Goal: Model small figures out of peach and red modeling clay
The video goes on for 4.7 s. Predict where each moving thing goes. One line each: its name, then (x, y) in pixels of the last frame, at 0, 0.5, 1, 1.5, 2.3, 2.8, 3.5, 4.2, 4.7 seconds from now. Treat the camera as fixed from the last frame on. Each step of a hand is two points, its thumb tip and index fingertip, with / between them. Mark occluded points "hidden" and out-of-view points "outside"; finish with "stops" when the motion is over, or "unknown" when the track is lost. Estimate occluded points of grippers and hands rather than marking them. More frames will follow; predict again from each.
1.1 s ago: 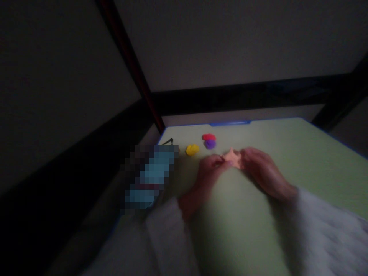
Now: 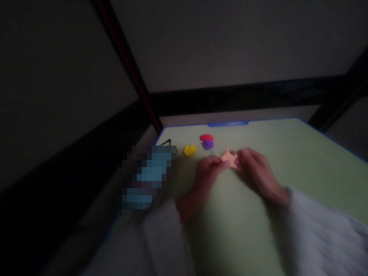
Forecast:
left hand: (229, 162)/(224, 169) (228, 162)/(224, 169) (222, 158)/(222, 154) (224, 159)/(225, 157) (228, 162)/(228, 163) (229, 164)/(228, 163) (225, 160)/(225, 157) (222, 157)/(222, 165) (229, 161)/(228, 162)
right hand: (240, 150)/(240, 162) (237, 153)/(238, 163) (235, 157)/(236, 161) (235, 158)/(235, 155) (234, 163)/(236, 161) (233, 164)/(236, 162) (230, 164)/(229, 158) (229, 164)/(227, 159) (232, 165)/(232, 162)

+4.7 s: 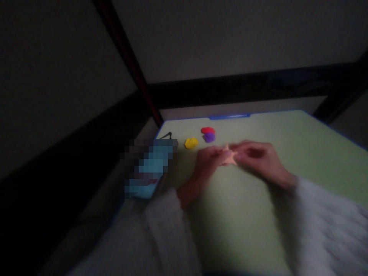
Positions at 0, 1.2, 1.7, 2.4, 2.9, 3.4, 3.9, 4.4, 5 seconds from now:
right hand: (234, 156)/(234, 154) (234, 155)/(234, 156) (233, 157)/(233, 156) (235, 158)/(233, 156) (236, 157)/(235, 156) (234, 157)/(234, 154) (234, 156)/(235, 152) (236, 152)/(241, 160) (237, 149)/(239, 156)

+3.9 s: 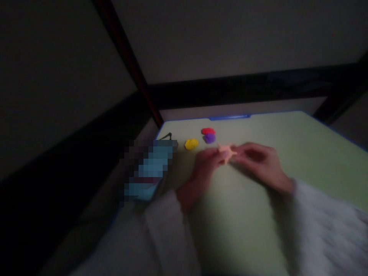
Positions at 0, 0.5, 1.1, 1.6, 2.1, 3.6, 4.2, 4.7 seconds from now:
left hand: (228, 153)/(228, 155) (227, 154)/(227, 155) (231, 153)/(233, 151) (233, 153)/(235, 152) (231, 152)/(232, 152) (232, 152)/(234, 150) (232, 152)/(232, 151) (230, 152)/(230, 153)
right hand: (234, 158)/(235, 153) (236, 153)/(241, 161) (237, 150)/(239, 157) (238, 150)/(240, 160) (239, 148)/(240, 160) (241, 147)/(243, 164) (228, 157)/(235, 157) (236, 151)/(236, 151)

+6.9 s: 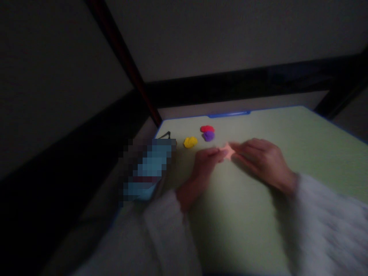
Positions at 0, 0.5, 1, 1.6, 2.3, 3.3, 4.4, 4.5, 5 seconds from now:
left hand: (227, 152)/(225, 159) (230, 154)/(227, 162) (225, 152)/(225, 157) (230, 152)/(227, 162) (228, 152)/(227, 158) (230, 153)/(229, 161) (232, 152)/(232, 147) (231, 153)/(232, 150) (232, 155)/(232, 157)
right hand: (236, 156)/(232, 151) (237, 158)/(232, 156) (238, 156)/(231, 153) (238, 157)/(234, 157) (230, 152)/(234, 158) (233, 151)/(236, 155) (235, 154)/(236, 154) stops

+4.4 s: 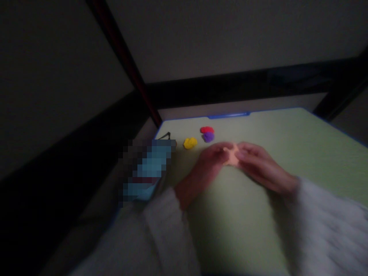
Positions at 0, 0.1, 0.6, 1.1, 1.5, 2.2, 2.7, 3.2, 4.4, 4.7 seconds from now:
left hand: (232, 153)/(231, 148) (231, 154)/(231, 151) (232, 156)/(232, 158) (238, 162)/(236, 156) (234, 158)/(232, 154) (235, 160)/(232, 154) (235, 160)/(233, 154) (230, 154)/(230, 150) (232, 156)/(225, 148) (233, 157)/(225, 147)

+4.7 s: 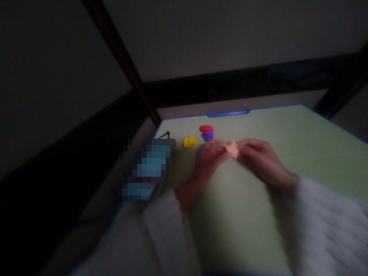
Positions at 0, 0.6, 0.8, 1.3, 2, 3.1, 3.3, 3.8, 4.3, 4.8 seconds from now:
left hand: (233, 155)/(225, 145) (228, 152)/(219, 144) stops
right hand: (235, 147)/(235, 149) (236, 153)/(233, 157) (235, 152)/(230, 155) (235, 158)/(231, 152) (234, 161)/(229, 149) (236, 144)/(239, 158) (235, 143)/(239, 159) (237, 145)/(241, 156) (239, 144)/(242, 155) (239, 143)/(241, 156)

